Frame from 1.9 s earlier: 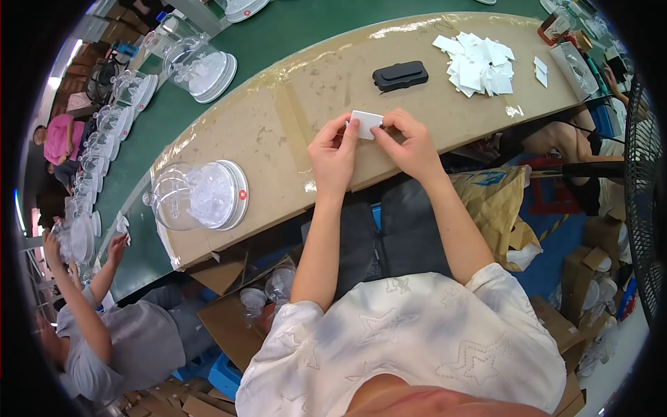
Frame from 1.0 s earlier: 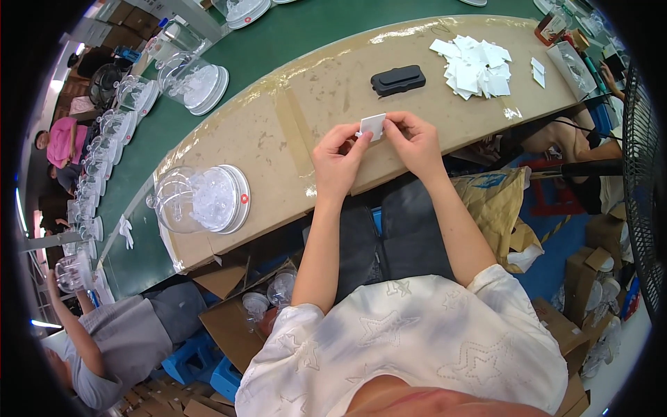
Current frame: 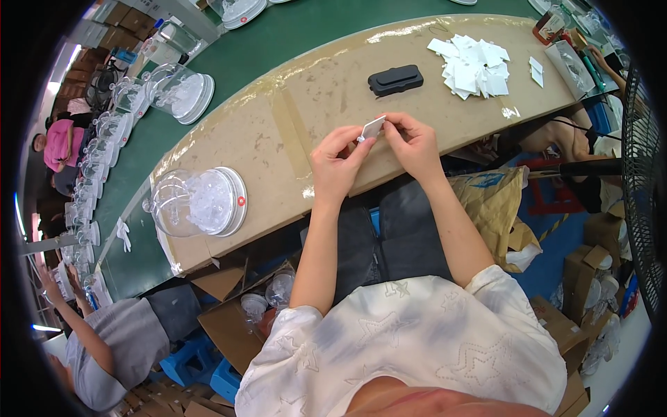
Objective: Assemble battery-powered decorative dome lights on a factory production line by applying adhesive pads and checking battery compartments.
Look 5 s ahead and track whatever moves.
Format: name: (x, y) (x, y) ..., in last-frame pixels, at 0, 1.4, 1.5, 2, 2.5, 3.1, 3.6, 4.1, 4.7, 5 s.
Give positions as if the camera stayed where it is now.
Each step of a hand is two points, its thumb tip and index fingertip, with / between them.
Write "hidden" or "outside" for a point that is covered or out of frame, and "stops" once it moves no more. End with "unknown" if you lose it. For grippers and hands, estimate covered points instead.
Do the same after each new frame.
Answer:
white square battery cover: (372, 128) (363, 127) (365, 127) (371, 124) (371, 124) (375, 121) (373, 124) (372, 122) (417, 112) (419, 111)
left hand: (368, 141)/(364, 131) (357, 134)/(355, 125) (358, 134)/(357, 125) (356, 133)/(357, 127) (364, 137)/(351, 115) (372, 141)/(355, 114) (371, 140)/(355, 114) (373, 142)/(361, 116) (278, 134)/(226, 134) (272, 116)/(208, 128)
right hand: (386, 125)/(380, 118) (377, 135)/(373, 126) (377, 135)/(374, 127) (380, 132)/(377, 125) (385, 128)/(381, 129) (387, 128)/(381, 103) (383, 138)/(377, 106) (386, 137)/(379, 110) (431, 104)/(424, 103) (445, 102)/(445, 94)

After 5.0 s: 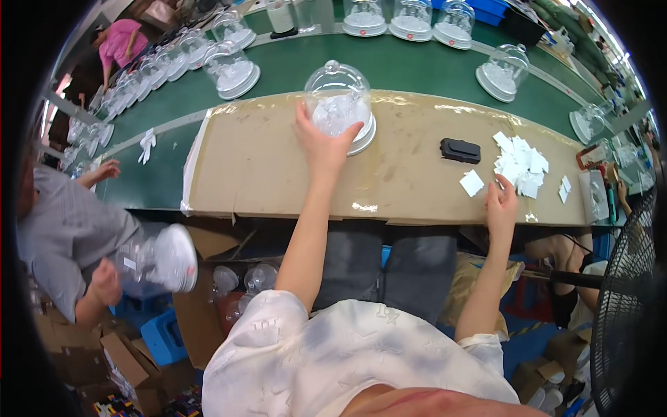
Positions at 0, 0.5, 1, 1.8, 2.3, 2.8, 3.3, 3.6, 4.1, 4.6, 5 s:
clear dome light with white base: (340, 108) (361, 130) (375, 143) (403, 182) (378, 172) (398, 191) (358, 119) (321, 48) (313, 47) stops
left hand: (360, 126)/(301, 102) (371, 154)/(320, 100) (383, 167)/(348, 101) (399, 210)/(369, 133) (400, 204)/(353, 129) (400, 225)/(366, 146) (351, 121)/(322, 91) (330, 48)/(281, 40) (309, 92)/(293, 77) (308, 121)/(309, 123) (404, 101)/(406, 90)
right hand: (489, 185)/(491, 178) (453, 193)/(448, 186) (455, 180)/(451, 170) (545, 135)/(502, 107) (531, 156)/(518, 130) (505, 156)/(480, 169) (433, 187)/(430, 182) (430, 193)/(429, 189) (430, 191)/(429, 189) (469, 193)/(475, 185) (464, 191)/(476, 184)

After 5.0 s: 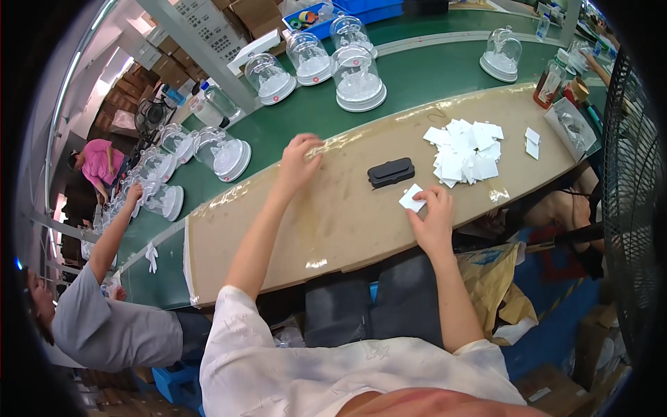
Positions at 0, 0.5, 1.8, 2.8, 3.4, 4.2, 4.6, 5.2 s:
white square battery cover: (413, 198) (410, 199) (399, 203) (314, 238) (311, 239) (316, 247) (306, 253) (313, 249)
clear dome light with white base: (357, 79) (348, 79) (271, 222) (268, 235) (264, 240) (264, 241) stops
left hand: (322, 154)/(321, 143) (357, 75)/(315, 60) (235, 220)/(265, 191) (235, 240)/(265, 207) (238, 243)/(264, 211) stops
right hand: (413, 211)/(421, 199) (410, 217)/(415, 204) (404, 204)/(406, 196) (329, 231)/(336, 204) (324, 237)/(331, 202) (325, 261)/(328, 211) (327, 267)/(322, 213) (334, 263)/(324, 217)

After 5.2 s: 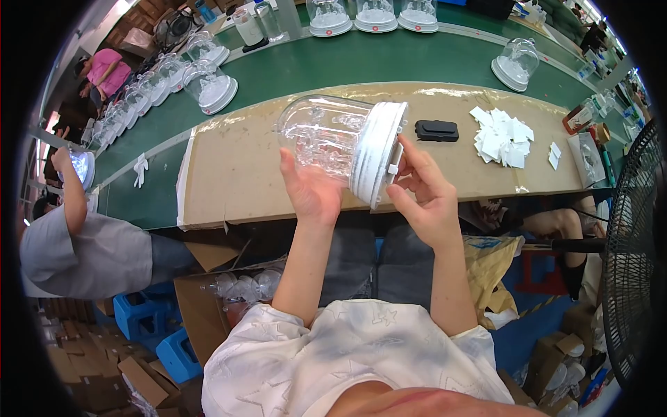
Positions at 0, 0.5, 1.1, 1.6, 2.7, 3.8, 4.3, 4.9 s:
clear dome light with white base: (343, 145) (342, 146) (341, 147) (344, 149) (379, 145) (326, 142) (315, 151) (304, 144)
left hand: (279, 149)/(311, 126) (279, 152)/(305, 127) (282, 151)/(304, 130) (286, 147)/(307, 128) (401, 201)/(325, 118) (356, 187)/(290, 119) (343, 193)/(287, 128) (342, 183)/(276, 127)
right hand: (391, 191)/(399, 140) (398, 187)/(401, 144) (388, 186)/(397, 149) (393, 181)/(395, 148) (436, 176)/(410, 157) (389, 93)/(374, 73) (399, 138)/(391, 130) (429, 99)/(415, 97)

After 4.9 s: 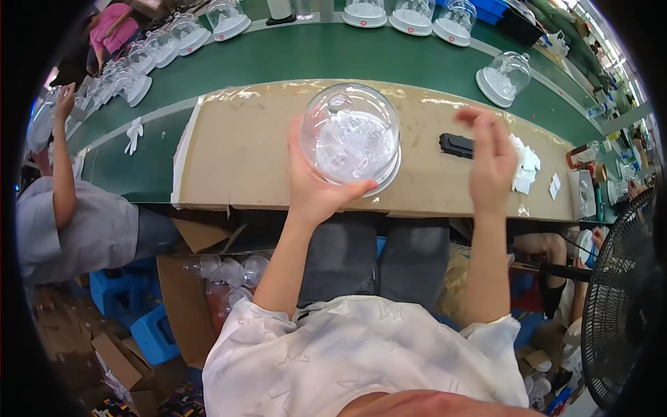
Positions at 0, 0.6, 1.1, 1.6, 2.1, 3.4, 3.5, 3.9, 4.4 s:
clear dome light with white base: (351, 139) (390, 149) (391, 156) (434, 168) (443, 189) (322, 38) (341, 42) (287, 40) (287, 40)
left hand: (375, 183)/(314, 112) (397, 199)/(340, 121) (388, 197)/(333, 120) (401, 205)/(351, 127) (405, 217)/(360, 134) (330, 46)/(286, 27) (336, 51)/(293, 28) (309, 97)/(313, 85) (340, 181)/(357, 180)
right hand: (479, 122)/(464, 115) (436, 129)/(439, 100) (454, 151)/(435, 147) (426, 135)/(409, 113) (410, 149)/(405, 116) (419, 173)/(410, 176) (423, 173)/(414, 176) (420, 174)/(411, 176) (502, 172)/(498, 167)

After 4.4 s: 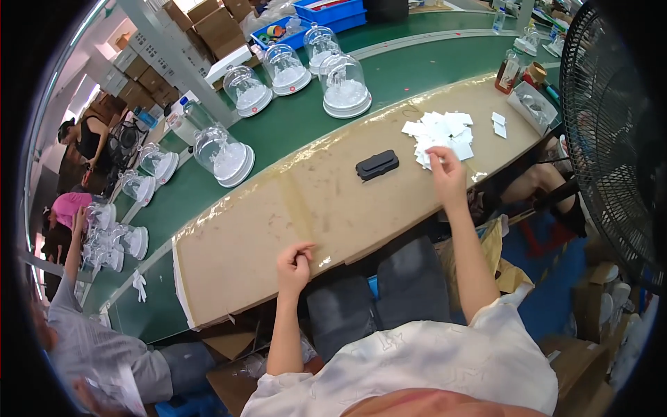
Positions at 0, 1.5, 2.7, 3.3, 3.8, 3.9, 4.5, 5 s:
clear dome light with white base: (344, 85) (336, 90) (281, 106) (285, 149) (328, 203) (333, 207) (287, 239) (259, 255)
white square battery cover: hidden (449, 153) (455, 149) (401, 173) (404, 178) (404, 178) (414, 170) (415, 175)
left hand: (301, 256)/(313, 248) (340, 85)/(296, 78) (315, 129)/(246, 83) (311, 157)/(257, 125) (348, 236)/(294, 175) (353, 237)/(300, 176) (282, 252)/(273, 220) (263, 262)/(259, 225)
right hand: (430, 158)/(426, 156) (448, 158)/(445, 161) (455, 153)/(454, 145) (393, 176)/(400, 142) (386, 180)/(372, 171) (391, 185)/(376, 176) (412, 178)/(418, 157) (409, 174)/(413, 163)

